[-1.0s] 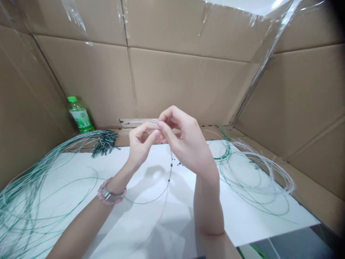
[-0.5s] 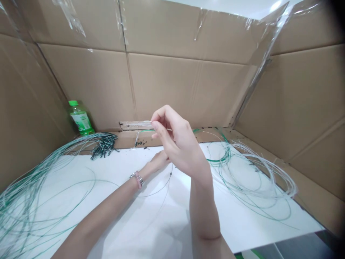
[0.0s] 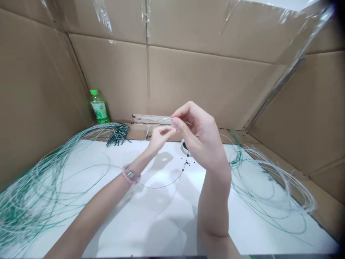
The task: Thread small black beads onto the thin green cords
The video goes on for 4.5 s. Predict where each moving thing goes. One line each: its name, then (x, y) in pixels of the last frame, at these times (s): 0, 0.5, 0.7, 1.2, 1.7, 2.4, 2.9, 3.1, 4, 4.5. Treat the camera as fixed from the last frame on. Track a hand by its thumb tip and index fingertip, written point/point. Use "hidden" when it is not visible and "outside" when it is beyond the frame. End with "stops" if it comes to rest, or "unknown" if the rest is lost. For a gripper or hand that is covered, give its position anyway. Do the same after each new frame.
green and white cord pair with beads: (183, 170) (164, 168) (157, 173) (153, 171) (152, 172) (147, 173) (149, 178) (148, 177) (136, 185) (136, 184)
small black bead: hidden (150, 115) (147, 115) (148, 117) (146, 116) (144, 116) hidden hidden (138, 115) (140, 116)
right hand: (175, 118)/(175, 124) (172, 121)/(170, 122) (169, 123)/(163, 124) (166, 125)/(161, 122) (165, 126)/(160, 124) (157, 127)/(151, 128) (158, 121)/(156, 125) (158, 122)/(155, 123) (154, 126)/(150, 125) (154, 129)/(147, 129)

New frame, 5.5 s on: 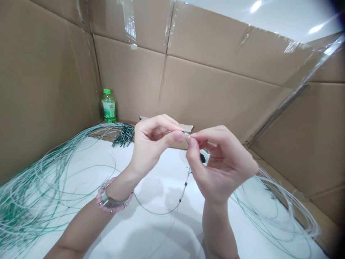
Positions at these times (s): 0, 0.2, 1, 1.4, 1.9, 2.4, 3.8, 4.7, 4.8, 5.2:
green and white cord pair with beads: (180, 201) (186, 207) (186, 207) (184, 203) (184, 205) (184, 205) (184, 203) (187, 209) stops
small black bead: (183, 132) (184, 132) (185, 134) (184, 134) (185, 135) (185, 134) (185, 134) (187, 138) stops
left hand: (184, 135)/(182, 134) (187, 137)/(186, 136) (187, 137)/(185, 137) (185, 137)/(184, 136) (187, 138)/(186, 138) (186, 137)/(186, 137) (186, 138)/(186, 137) (188, 141)/(188, 140) stops
right hand: (189, 143)/(190, 143) (189, 145)/(191, 145) (194, 142)/(193, 147) (192, 145)/(192, 149) (193, 145)/(195, 149) (193, 145)/(193, 149) (192, 146)/(192, 149) (192, 145)/(192, 150) (193, 145)/(194, 151) (194, 144)/(195, 151)

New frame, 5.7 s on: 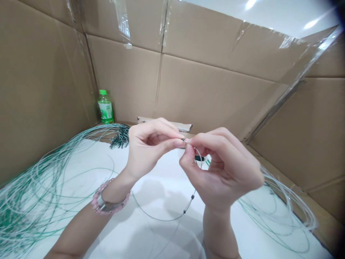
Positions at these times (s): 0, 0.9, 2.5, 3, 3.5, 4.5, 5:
green and white cord pair with beads: (184, 212) (181, 201) (208, 197) (214, 202) (195, 214) (187, 215) (187, 210)
left hand: (185, 144)/(185, 140) (180, 135)/(184, 134) unknown
right hand: (188, 145)/(187, 150) (183, 141)/(186, 134) (208, 131)/(209, 138) (206, 133)/(207, 139) (201, 134)/(202, 138) (181, 149)/(184, 153) (184, 147)/(186, 150)

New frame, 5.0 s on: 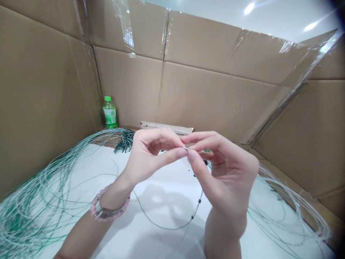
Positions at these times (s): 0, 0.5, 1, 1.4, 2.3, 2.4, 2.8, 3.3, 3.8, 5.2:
green and white cord pair with beads: (192, 217) (189, 214) (191, 214) (192, 213) (188, 211) (189, 211) (186, 211) (189, 211) (185, 208) (222, 209)
small black bead: hidden hidden (182, 150) (180, 149) (180, 142) (180, 141) (181, 142) (184, 144) (181, 142) hidden
left hand: (186, 153)/(187, 151) (183, 150)/(184, 149) (181, 152)/(181, 147) (180, 153)/(179, 147) (180, 145)/(182, 141) (180, 144)/(182, 140) (181, 144)/(183, 141) (181, 148)/(188, 145) (176, 144)/(182, 144) unknown
right hand: (188, 154)/(190, 158) (188, 151)/(189, 155) (188, 159)/(189, 160) (185, 160)/(187, 159) (183, 153)/(184, 151) (182, 151)/(182, 150) (187, 152)/(186, 150) (187, 152)/(184, 150) (186, 149)/(184, 149) (212, 143)/(215, 151)

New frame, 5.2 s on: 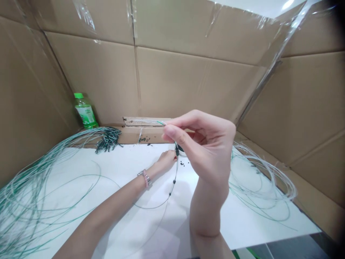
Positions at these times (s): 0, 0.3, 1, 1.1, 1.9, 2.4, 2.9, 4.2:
green and white cord pair with beads: (170, 194) (168, 194) (136, 201) (137, 201) (138, 202) (138, 199) (139, 194) (131, 205)
right hand: (165, 127)/(167, 135) (167, 121)/(167, 127) (143, 138)/(136, 136) (143, 139)/(136, 136) (143, 140)/(138, 137) (143, 140)/(136, 137) (142, 134)/(133, 134) (147, 137)/(138, 138)

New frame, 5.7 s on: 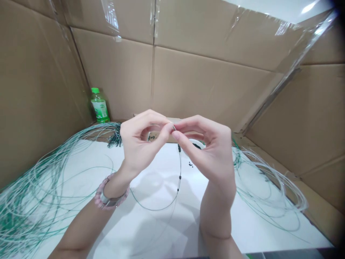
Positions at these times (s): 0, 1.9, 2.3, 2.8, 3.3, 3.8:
green and white cord pair with beads: (178, 190) (206, 169) (190, 188) (186, 205) (182, 193) (178, 188)
small black bead: hidden hidden (164, 120) (175, 125) (176, 126) (171, 124)
right hand: (176, 134)/(173, 132) (202, 130)/(202, 134) (188, 130)/(184, 132) (179, 134)/(180, 132) (179, 132)/(179, 132) (174, 132)/(173, 130)

